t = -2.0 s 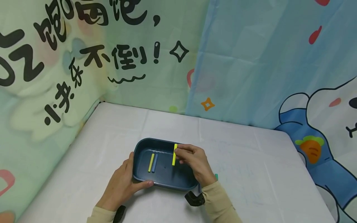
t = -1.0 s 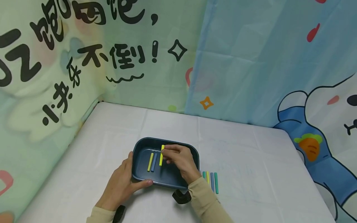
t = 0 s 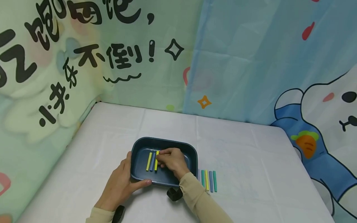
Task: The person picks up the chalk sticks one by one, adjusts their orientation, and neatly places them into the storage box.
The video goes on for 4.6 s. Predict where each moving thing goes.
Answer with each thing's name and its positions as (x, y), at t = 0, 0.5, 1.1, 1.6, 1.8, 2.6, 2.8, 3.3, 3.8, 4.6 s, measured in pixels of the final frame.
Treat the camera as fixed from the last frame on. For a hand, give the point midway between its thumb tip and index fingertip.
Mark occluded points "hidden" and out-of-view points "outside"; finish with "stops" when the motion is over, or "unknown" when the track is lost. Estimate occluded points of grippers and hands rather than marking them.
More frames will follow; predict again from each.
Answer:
right hand: (171, 153) (171, 155) (169, 153) (171, 152) (174, 151) (189, 149) (194, 148) (204, 150) (212, 152) (224, 160)

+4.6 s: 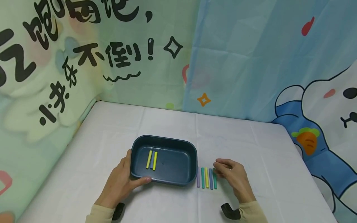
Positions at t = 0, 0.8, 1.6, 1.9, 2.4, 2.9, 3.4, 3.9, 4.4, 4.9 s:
green chalk stick: (215, 178) (215, 178) (215, 178) (215, 178) (214, 177) (214, 177) (214, 176) (217, 170) (214, 166) (212, 163)
right hand: (223, 158) (227, 167) (225, 167) (224, 167) (223, 168) (224, 168) (224, 166) (226, 160) (223, 158) (223, 154)

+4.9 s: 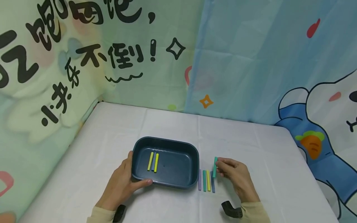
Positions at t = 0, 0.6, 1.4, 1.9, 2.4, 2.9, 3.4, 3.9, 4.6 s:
green chalk stick: (215, 167) (210, 164) (199, 160) (192, 156) (183, 153) (176, 155) (169, 156) (167, 155) (161, 159)
right hand: (225, 157) (220, 153) (211, 150) (205, 146) (197, 144) (190, 145) (183, 146) (181, 147) (176, 151)

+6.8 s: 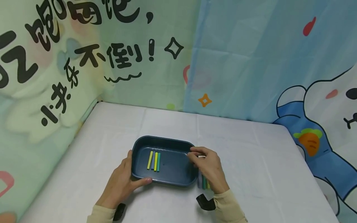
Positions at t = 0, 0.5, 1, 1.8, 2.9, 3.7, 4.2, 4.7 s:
blue chalk stick: (212, 179) (212, 179) (212, 179) (212, 179) (212, 179) (212, 178) (212, 173) (213, 169)
right hand: (200, 148) (221, 151) (226, 158) (223, 168) (221, 168) (222, 166) (223, 161) (223, 158)

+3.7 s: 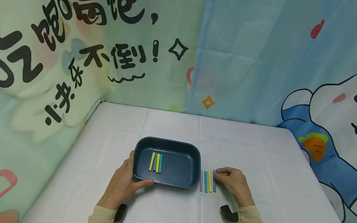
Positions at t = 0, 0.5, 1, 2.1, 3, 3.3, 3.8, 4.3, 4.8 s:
blue chalk stick: (214, 181) (215, 176) (216, 172) (208, 164) (194, 159) (188, 158) (182, 156) (177, 155) (172, 156)
right hand: (224, 169) (225, 164) (226, 161) (219, 152) (206, 149) (202, 148) (195, 146) (190, 146) (186, 146)

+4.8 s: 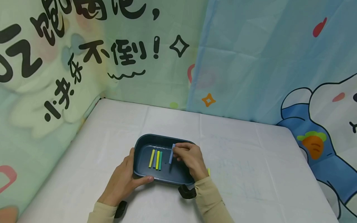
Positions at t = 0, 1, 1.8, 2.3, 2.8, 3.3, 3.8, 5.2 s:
blue chalk stick: (172, 154) (163, 159) stops
right hand: (186, 144) (178, 150) (178, 151) (192, 147) (220, 153) (223, 162) (221, 165) (221, 169)

